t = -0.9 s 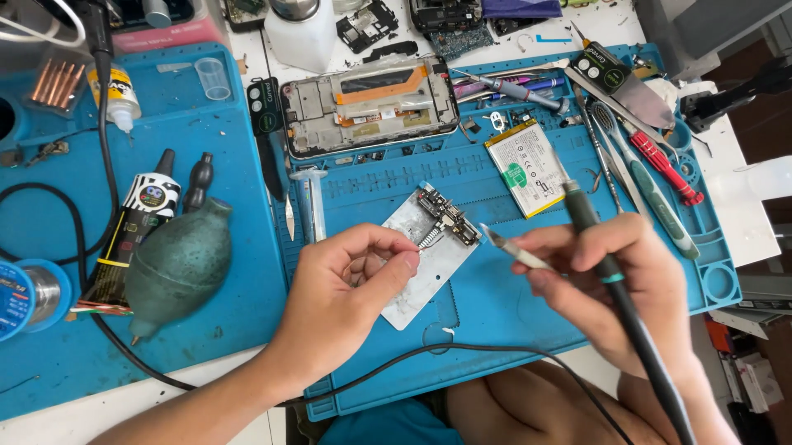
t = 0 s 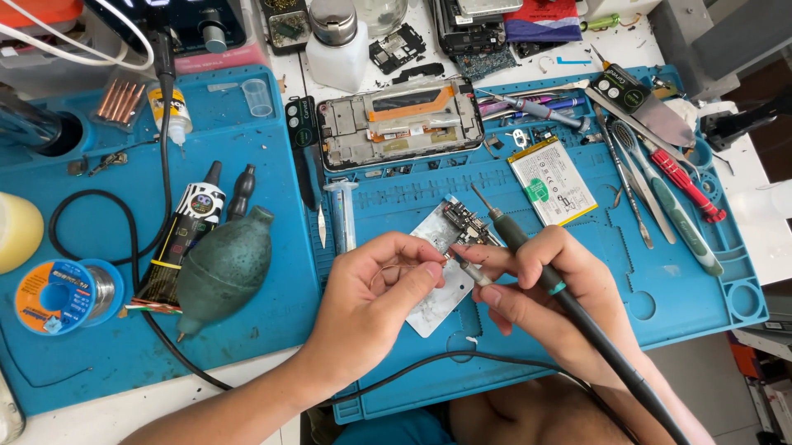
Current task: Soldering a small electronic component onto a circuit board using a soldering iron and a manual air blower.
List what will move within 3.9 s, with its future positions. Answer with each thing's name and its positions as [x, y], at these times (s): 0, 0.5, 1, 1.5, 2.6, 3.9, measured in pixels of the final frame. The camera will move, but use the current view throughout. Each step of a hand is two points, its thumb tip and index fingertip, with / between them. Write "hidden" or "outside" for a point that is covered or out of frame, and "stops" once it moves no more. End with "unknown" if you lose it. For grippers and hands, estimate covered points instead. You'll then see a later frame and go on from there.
black soldering iron with teal ring: [573, 311] [575, 313] [564, 312] [562, 315] [573, 301] [571, 330]
white-handled craft knife: [479, 277] [496, 266] [515, 254] [511, 267] [503, 285] hidden
copper desoldering braid: [441, 261] [455, 271] [460, 284] [463, 297] [449, 257] [454, 276]
left hand: [436, 269]/[443, 265] [445, 276]/[448, 278] [450, 291]/[451, 291] [458, 299]/[455, 299] [441, 270]/[444, 266] [453, 282]/[458, 266]
right hand: [491, 294]/[532, 288] [486, 281]/[538, 279] [480, 280]/[530, 277] [472, 286]/[523, 275] [499, 276]/[541, 257] [473, 299]/[532, 282]

